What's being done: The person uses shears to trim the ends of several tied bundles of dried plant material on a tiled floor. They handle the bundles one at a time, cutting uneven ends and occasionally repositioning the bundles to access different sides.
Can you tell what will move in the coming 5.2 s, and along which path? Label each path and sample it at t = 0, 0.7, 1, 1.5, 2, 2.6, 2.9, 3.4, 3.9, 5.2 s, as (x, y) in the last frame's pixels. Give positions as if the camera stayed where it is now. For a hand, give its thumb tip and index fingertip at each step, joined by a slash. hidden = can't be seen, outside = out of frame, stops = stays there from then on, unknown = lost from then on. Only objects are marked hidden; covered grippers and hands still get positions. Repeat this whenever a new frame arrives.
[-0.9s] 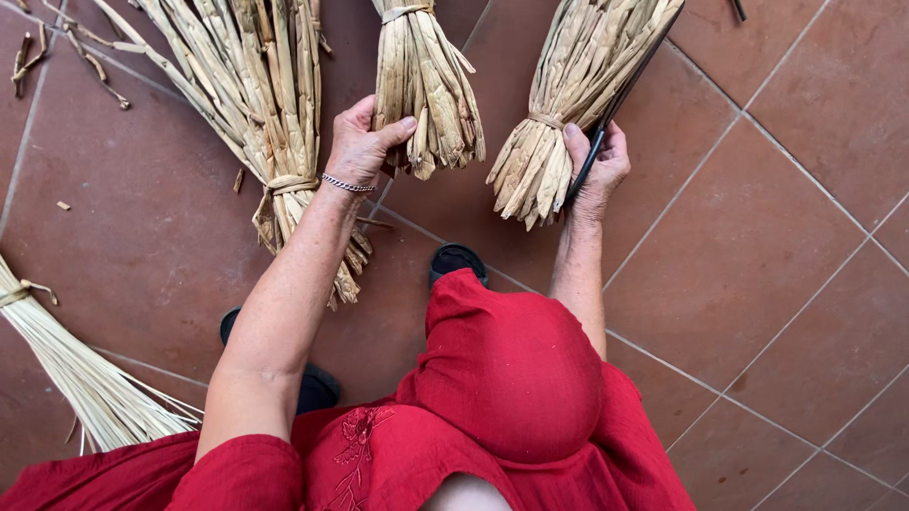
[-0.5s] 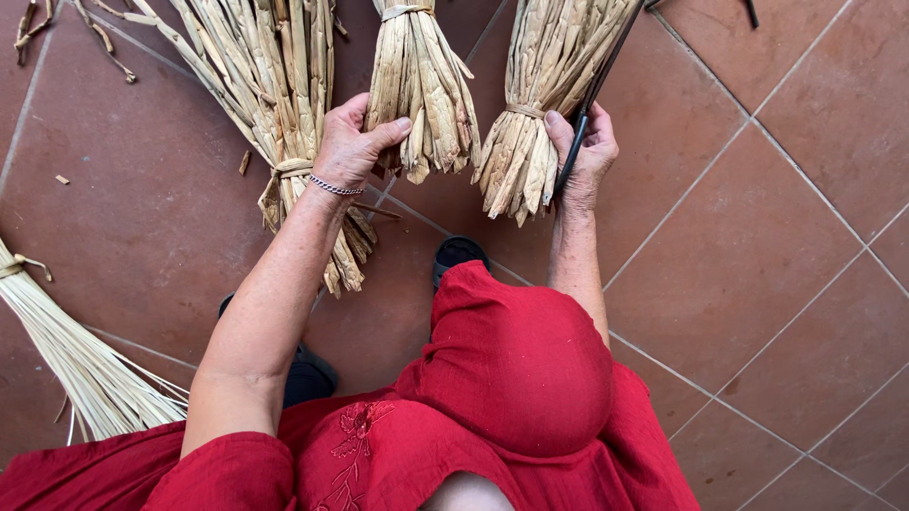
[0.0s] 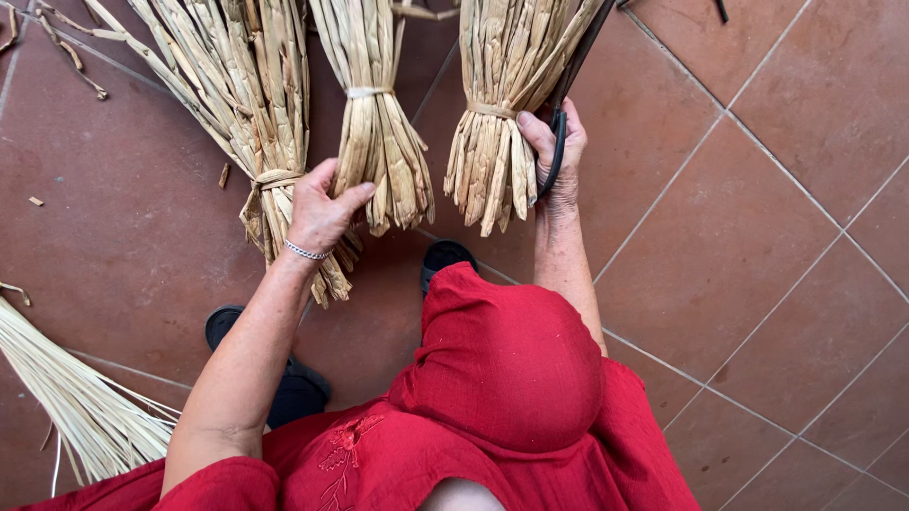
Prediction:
large tan dried stalk bundle: (253, 99) (253, 99) (253, 99) (253, 99) (253, 99) (253, 99) (253, 99) (287, 77) outside outside
small stalk bundle with white tie: (366, 78) (356, 61) (356, 61) (356, 61) (356, 61) (361, 99) (285, 91) stops
tan dried stalk bundle: (508, 71) (443, 109) (441, 111) (442, 113) (475, 91) (447, 85) (446, 75) (443, 40) (590, 30) (552, 3)
pale thin strip bundle: (31, 355) (31, 355) (31, 355) (31, 355) (31, 355) (31, 355) (31, 355) (31, 355) (31, 355) outside
black shears: (560, 106) (507, 148) (502, 154) (503, 158) (532, 147) (492, 129) (493, 117) (488, 73) (625, 71) (610, 1)
left hand: (371, 191)/(366, 167) (410, 109)/(391, 95) (393, 118)/(386, 106) (369, 106)/(385, 118) (389, 137)/(346, 98) (406, 199)/(376, 159) (272, 148)/(267, 141) (354, 150)/(285, 109) (486, 109)/(428, 40) (133, 297)/(81, 322)
right hand: (525, 113)/(533, 86) (471, 189)/(474, 146) (467, 199)/(469, 157) (466, 206)/(469, 164) (487, 186)/(496, 147) (467, 152)/(484, 114) (471, 139)/(488, 107) (458, 104)/(487, 70) (573, 101)/(604, 63) (574, 35)/(606, 13)

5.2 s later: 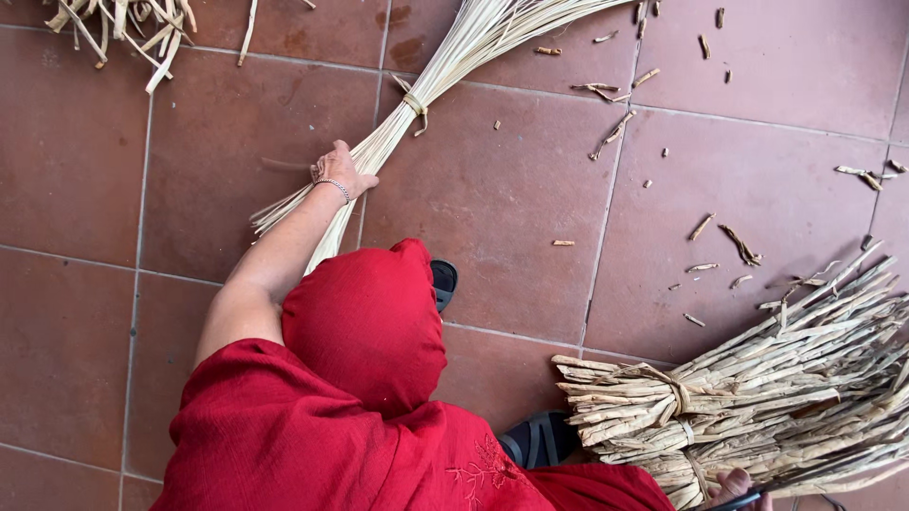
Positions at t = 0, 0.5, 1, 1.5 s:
pale thin strip bundle: (398, 125) (478, 78) (736, 225) outside
black shears: (774, 485) outside (698, 469) outside
left hand: (383, 182)/(344, 145) (439, 128)/(419, 112) (613, 176)/(591, 176) (758, 370)/(732, 360)
right hand: (735, 465)/(760, 481) (730, 478)/(755, 493) (669, 462)/(690, 472) (665, 501)/(675, 505)

